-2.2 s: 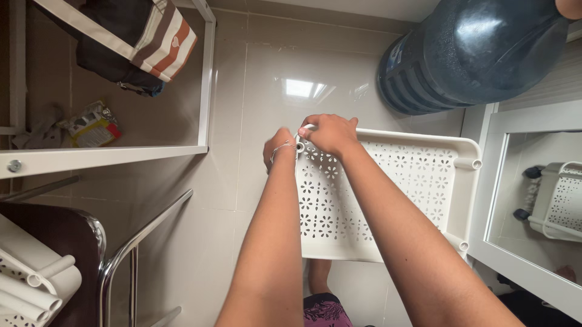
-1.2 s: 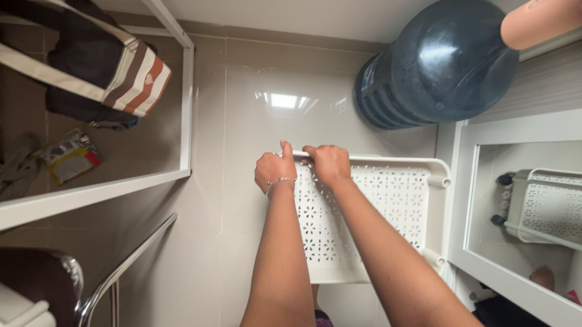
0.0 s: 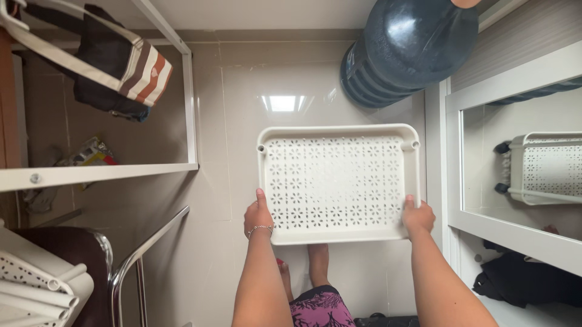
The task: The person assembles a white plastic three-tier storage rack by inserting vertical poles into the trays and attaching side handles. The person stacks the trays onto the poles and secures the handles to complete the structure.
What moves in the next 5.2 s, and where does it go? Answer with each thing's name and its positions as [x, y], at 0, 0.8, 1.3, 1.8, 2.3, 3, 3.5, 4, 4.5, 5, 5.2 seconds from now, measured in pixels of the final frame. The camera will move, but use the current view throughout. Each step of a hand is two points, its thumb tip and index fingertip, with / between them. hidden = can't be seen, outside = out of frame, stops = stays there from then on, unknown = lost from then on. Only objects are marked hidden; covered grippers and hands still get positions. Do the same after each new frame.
white wheeled rack with perforated trays: [338, 184] [324, 158] [320, 161] [316, 171] [319, 155] [315, 158] [318, 165] [320, 168] [320, 163] [320, 170] [320, 170]
left hand: [259, 189]/[267, 206] [231, 176]/[244, 189] [231, 169]/[248, 193] [230, 178]/[246, 204] [239, 157]/[224, 154] [260, 112]/[249, 114] [261, 113]/[248, 119] [261, 119]/[248, 123] [260, 112]/[241, 114] [250, 167]/[234, 148] [243, 181]/[230, 169]
right hand: [409, 197]/[415, 201] [394, 174]/[393, 182] [375, 178]/[394, 184] [374, 181]/[394, 190] [377, 159]/[411, 152] [372, 113]/[383, 113] [369, 119]/[381, 119] [370, 122]/[382, 121] [372, 114]/[384, 105] [353, 172]/[362, 150] [316, 179]/[322, 164]

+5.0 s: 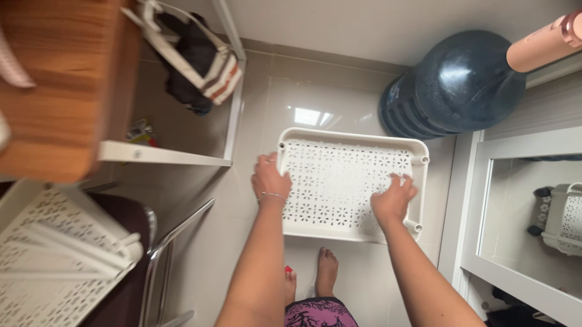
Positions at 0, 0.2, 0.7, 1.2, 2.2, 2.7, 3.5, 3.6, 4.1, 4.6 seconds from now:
white plastic pole: [84, 243] [84, 243] [84, 243] [68, 249] [111, 213] [331, 175] [426, 190] [435, 189] [454, 189] [457, 168]
white plastic pole: [75, 250] [75, 250] [75, 250] [75, 250] [53, 242] [294, 204] [369, 195] [378, 197] [434, 191] [434, 191]
left hand: [287, 175]/[275, 155] [280, 186]/[270, 173] [153, 211]/[149, 209] [69, 284]/[65, 285] [117, 240]/[121, 236] [323, 212]/[317, 208] [352, 215]/[345, 211] [355, 216]/[344, 204] [423, 189]/[427, 163] [387, 218]/[392, 188]
right hand: [379, 196]/[390, 177] [345, 196]/[352, 184] [221, 204]/[226, 201] [67, 268]/[75, 245] [116, 273]/[131, 249] [333, 219]/[330, 220] [436, 214]/[440, 200] [449, 209]/[451, 195] [471, 195]/[458, 185] [460, 167]/[457, 163]

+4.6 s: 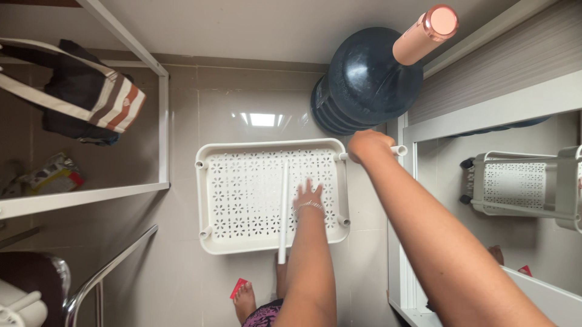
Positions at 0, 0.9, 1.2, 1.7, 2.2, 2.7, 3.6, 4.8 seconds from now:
white plastic pole: [373, 153] [362, 158] [370, 159] [366, 153] [376, 156] [371, 160] [375, 154] [375, 154]
white plastic pole: [284, 211] [284, 211] [284, 211] [284, 211] [284, 211] [284, 211] [231, 181] [421, 256]
left hand: [319, 213]/[321, 183] [370, 161]/[373, 160] [360, 151]/[361, 160] [362, 147]/[357, 147] [357, 211]/[325, 157] [331, 186]/[318, 170] [239, 173]/[234, 174] [408, 236]/[386, 223]
right hand: [364, 155]/[365, 150] [390, 159]/[381, 134] [362, 142]/[370, 165] [370, 135]/[365, 155] [353, 145]/[354, 163] [355, 143]/[352, 158] [232, 208]/[229, 207] [359, 212]/[359, 201]

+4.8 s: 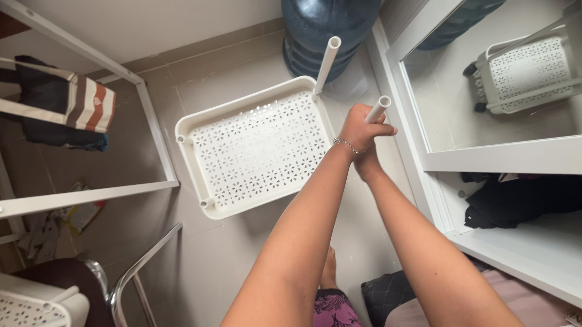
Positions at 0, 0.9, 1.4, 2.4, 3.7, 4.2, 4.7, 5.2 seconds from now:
white plastic pole: [373, 116] [378, 149] [368, 152] [373, 162] [361, 168] stops
white plastic pole: hidden hidden hidden hidden [60, 326] [60, 326] outside outside
white plastic pole: hidden hidden hidden hidden outside outside outside [50, 323]
left hand: [392, 131]/[365, 127] [397, 146]/[371, 162] [379, 159]/[367, 158] [402, 164]/[379, 177] [100, 242]/[98, 244] outside outside outside
right hand: [349, 137]/[347, 127] [342, 155]/[343, 158] [344, 156]/[345, 156] [348, 150]/[350, 166] [118, 226]/[127, 214] outside outside outside

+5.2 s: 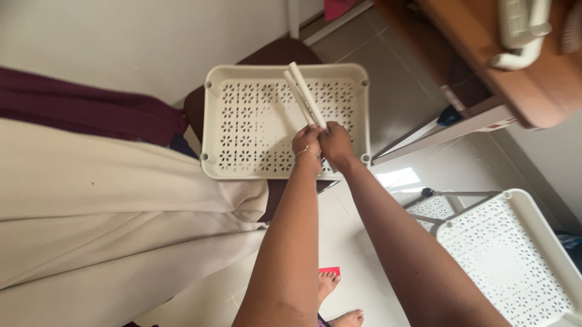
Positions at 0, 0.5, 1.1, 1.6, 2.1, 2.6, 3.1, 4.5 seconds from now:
white plastic pole: [309, 102] [431, 137] [557, 239] outside outside outside outside outside
white plastic pole: [301, 103] [404, 132] [512, 218] [503, 225] [499, 204] [505, 190] [522, 192] hidden
left hand: [315, 125]/[317, 124] [411, 157]/[411, 156] [523, 246]/[518, 244] [513, 254]/[498, 250] [505, 228]/[498, 227] [515, 213]/[507, 210] [524, 211]/[517, 206] outside
right hand: [321, 130]/[323, 132] [423, 166]/[418, 164] [543, 263]/[530, 258] [581, 285]/[558, 280] [575, 249]/[572, 249] [578, 206]/[581, 207] [565, 202]/[573, 203] [539, 195]/[536, 192]

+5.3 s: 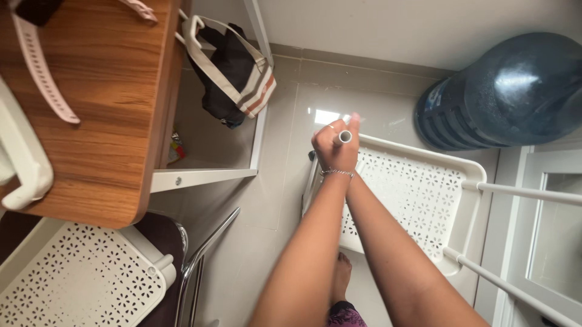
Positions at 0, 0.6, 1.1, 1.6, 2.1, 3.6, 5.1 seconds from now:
white plastic pole: [343, 139] [342, 118] [330, 132] [336, 141] [331, 158] stops
white plastic pole: hidden [352, 163] [344, 186] [336, 205] [329, 223] [302, 269] [324, 274]
left hand: [356, 115]/[343, 140] [355, 113]/[347, 126] [339, 112]/[325, 138] [352, 129]/[334, 149] [334, 164]/[322, 136] [322, 235]/[308, 238] [336, 248]/[321, 259]
right hand: [313, 142]/[318, 128] [300, 136]/[313, 122] [301, 141]/[319, 126] [298, 155]/[320, 138] [325, 209]/[341, 200] [303, 222]/[299, 213] [296, 230]/[303, 236]

